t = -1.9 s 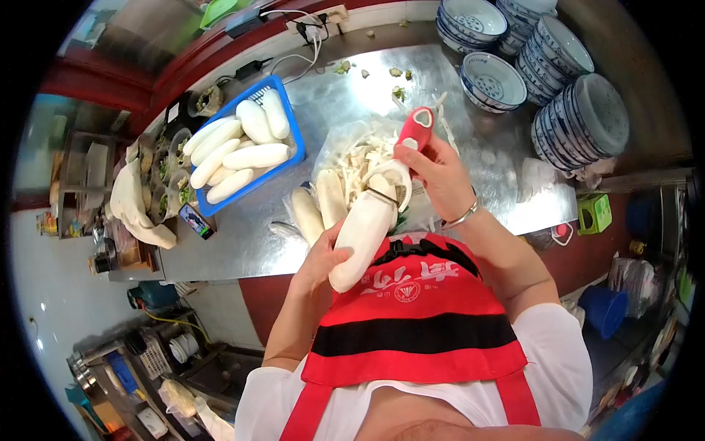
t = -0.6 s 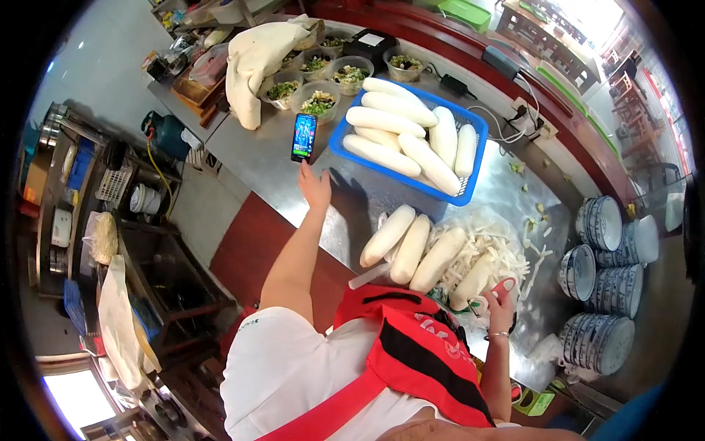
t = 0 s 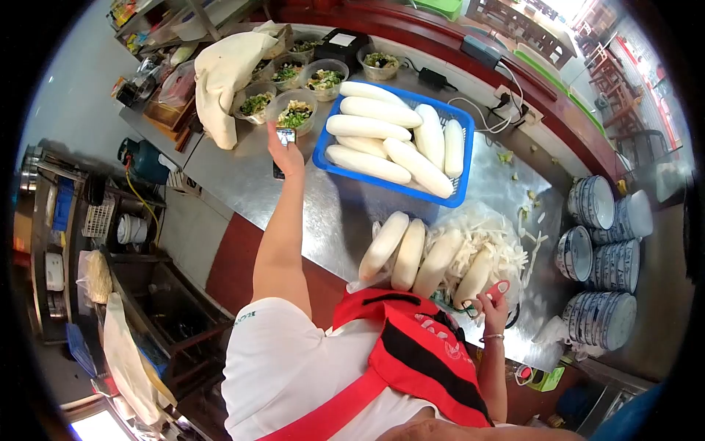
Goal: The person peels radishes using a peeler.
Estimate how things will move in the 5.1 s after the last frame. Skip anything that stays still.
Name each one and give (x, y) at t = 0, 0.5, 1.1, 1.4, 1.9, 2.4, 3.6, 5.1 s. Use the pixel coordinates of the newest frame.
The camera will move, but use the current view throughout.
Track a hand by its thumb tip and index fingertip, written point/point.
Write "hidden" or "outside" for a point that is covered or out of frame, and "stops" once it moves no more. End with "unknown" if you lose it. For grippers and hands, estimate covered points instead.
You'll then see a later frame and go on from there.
red and white peeler: (489, 298) (484, 291) (498, 304) (516, 295) (520, 282) (545, 273) (548, 266) (535, 281)
long white radish: (383, 245) (386, 246) (376, 254) (400, 270) (449, 306) (453, 297) (449, 301) (447, 303)
left hand: (291, 140)/(273, 118) (375, 257)/(399, 248) (372, 263)/(387, 246) (418, 273)/(415, 263) (470, 278)/(484, 304) (472, 280)/(489, 299) (472, 282)/(483, 298) (466, 280)/(484, 302)
right hand: (481, 296)/(484, 293) (477, 292)/(480, 287) (492, 304)/(494, 300) (514, 292)/(512, 287) (515, 286)/(517, 274) (540, 274)/(545, 266) (543, 264)/(546, 260) (532, 286)/(531, 271)

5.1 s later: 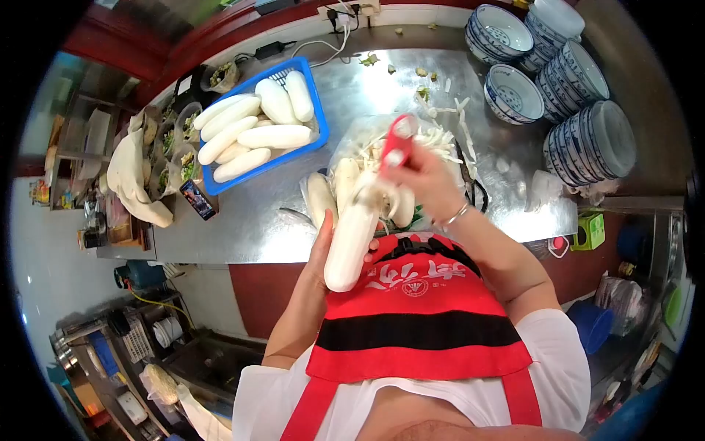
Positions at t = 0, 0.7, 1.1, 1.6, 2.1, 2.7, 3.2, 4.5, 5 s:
red and white peeler: (391, 162) (390, 164) (420, 143) (383, 171) (438, 123) (394, 163) (433, 138) (421, 132) (386, 160)
long white radish: (352, 235) (353, 234) (355, 249) (355, 245) (353, 240) (359, 235) (347, 224) (350, 246) (355, 241)
left hand: (329, 209)/(372, 215) (325, 208)/(372, 214) (331, 232)/(373, 241) (330, 221)/(375, 226) (349, 269)/(353, 215) (366, 270)/(354, 218) (328, 216)/(366, 204) (323, 223)/(370, 226) (330, 215)/(374, 221)
right hand: (383, 170)/(383, 153) (382, 177)/(381, 155) (410, 152)/(416, 144) (376, 182)/(375, 163) (428, 130)/(435, 117) (397, 154)/(385, 153) (423, 143)/(429, 133) (411, 134)/(423, 128) (380, 166)/(378, 158)

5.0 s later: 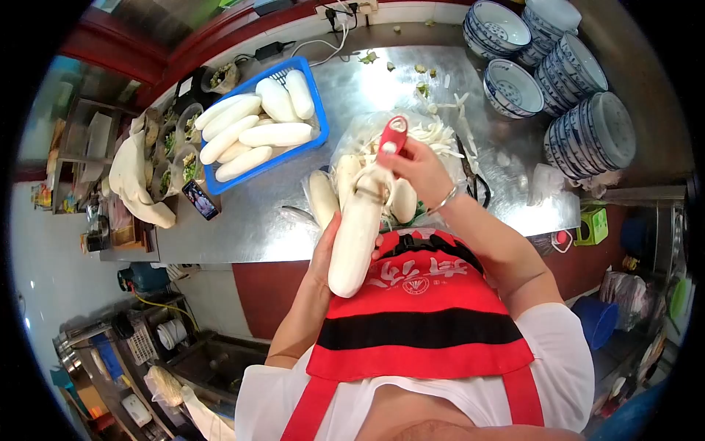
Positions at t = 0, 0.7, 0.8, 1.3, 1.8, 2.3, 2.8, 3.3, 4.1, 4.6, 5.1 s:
red and white peeler: (387, 153) (401, 139) (426, 125) (398, 141) (432, 144) (442, 168) (445, 174) (440, 171) (445, 168) (455, 167) (463, 154)
long white radish: (357, 235) (354, 236) (352, 238) (352, 239) (333, 221) (264, 139) (260, 88) (280, 89) (284, 93) stops
thick white radish: (403, 197) (403, 197) (403, 197) (403, 197) (403, 197) (403, 197) (403, 197) (403, 197) (403, 197) (400, 184) (392, 209)
left hand: (332, 210)/(376, 214) (332, 213)/(374, 221) (329, 216)/(372, 222) (331, 213)/(376, 216) (309, 206)/(354, 202) (257, 127)/(254, 123) (278, 98)/(250, 91) (295, 100)/(263, 88) (360, 202)/(341, 187) (416, 197)/(391, 185) (379, 201)/(398, 206)
right hand: (381, 159)/(378, 152) (394, 146)/(395, 140) (415, 132)/(422, 125) (392, 145)/(391, 142) (423, 150)/(431, 139) (433, 173)/(440, 164) (439, 179)/(446, 168) (431, 179)/(436, 166) (437, 174)/(442, 166) (447, 167)/(451, 164) (456, 153)/(458, 150)

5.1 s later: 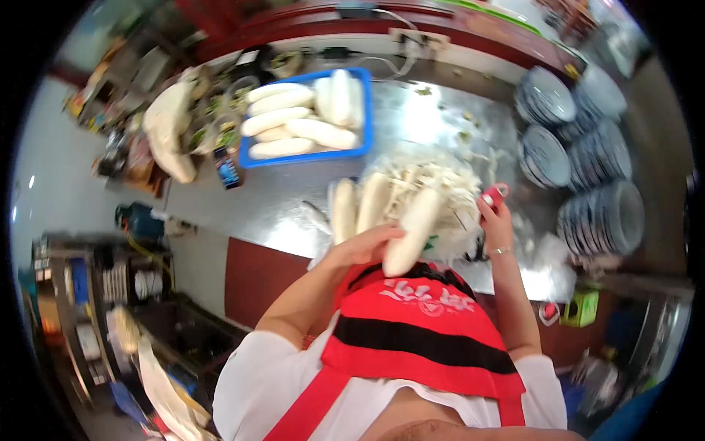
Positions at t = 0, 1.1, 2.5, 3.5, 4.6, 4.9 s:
red and white peeler: (486, 203) (483, 183) (473, 177) (496, 173) (463, 174) (460, 191)
thick white radish: (412, 232) (398, 240) (399, 234) (394, 225) (397, 234) (394, 227)
left hand: (402, 221)/(416, 232) (385, 222)/(415, 240) (399, 253)/(398, 211) (386, 235)/(400, 214) (388, 241)/(398, 221) (377, 226)/(410, 222)
right hand: (480, 200)/(482, 199) (474, 187)/(486, 181) (468, 178)/(466, 167) (489, 172)/(491, 165) (465, 170)/(461, 167) (452, 198)/(462, 190)

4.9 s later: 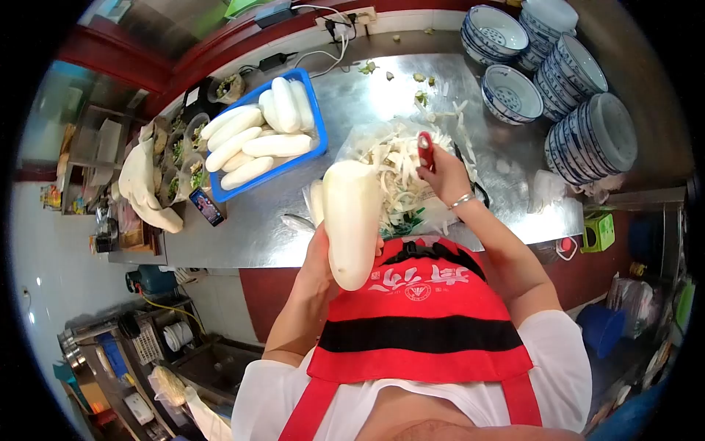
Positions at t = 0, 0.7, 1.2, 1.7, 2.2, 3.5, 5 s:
red and white peeler: (424, 159) (395, 160) (413, 154) (402, 157) (414, 156) (441, 138) (424, 140)
thick white radish: (352, 223) (367, 234) (365, 226) (370, 235) (366, 226) (365, 240) (369, 239)
left hand: (328, 231)/(370, 212) (339, 209)/(379, 218) (341, 204)/(383, 211) (353, 213)/(387, 225) (339, 204)/(380, 209) (340, 223)/(381, 227) (345, 221)/(379, 228)
right hand: (418, 169)/(426, 157) (387, 168)/(387, 156) (403, 166)/(404, 146) (397, 161)/(399, 162) (403, 166)/(405, 147) (433, 145)/(443, 133) (416, 147)/(419, 139)

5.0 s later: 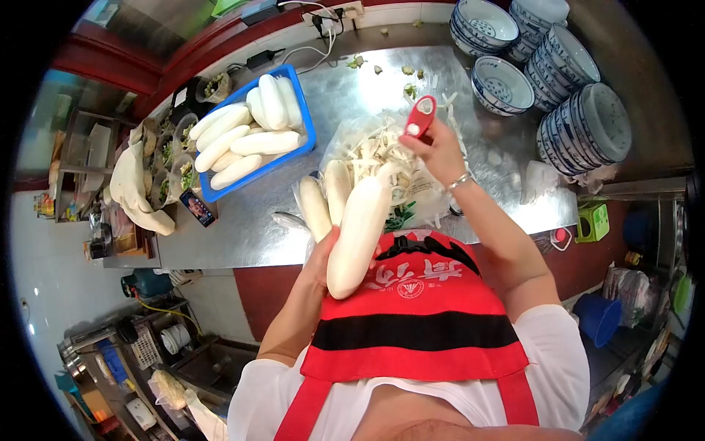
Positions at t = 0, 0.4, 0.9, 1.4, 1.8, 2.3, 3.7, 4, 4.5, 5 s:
red and white peeler: (412, 132) (429, 127) (421, 135) (373, 177) (432, 125) (427, 128) (432, 113) (431, 117) (431, 128) (390, 159)
thick white radish: (359, 235) (353, 222) (360, 235) (357, 233) (353, 225) (356, 231) (356, 230) (354, 223) (357, 224) (361, 234)
left hand: (334, 218)/(369, 223) (324, 203)/(367, 203) (332, 219)/(371, 224) (334, 204)/(370, 208) (327, 203)/(368, 204) (331, 213)/(372, 217) (329, 213)/(374, 220) (323, 207)/(369, 213) (348, 252)/(355, 202) (356, 258)/(359, 209)
right hand: (404, 140)/(407, 132) (416, 137)/(423, 125) (412, 139)/(417, 131) (365, 191)/(366, 169) (418, 131)/(431, 119) (416, 133)/(425, 125) (419, 118)/(431, 111) (417, 123)/(422, 112) (434, 126)/(429, 119) (394, 150)/(382, 150)

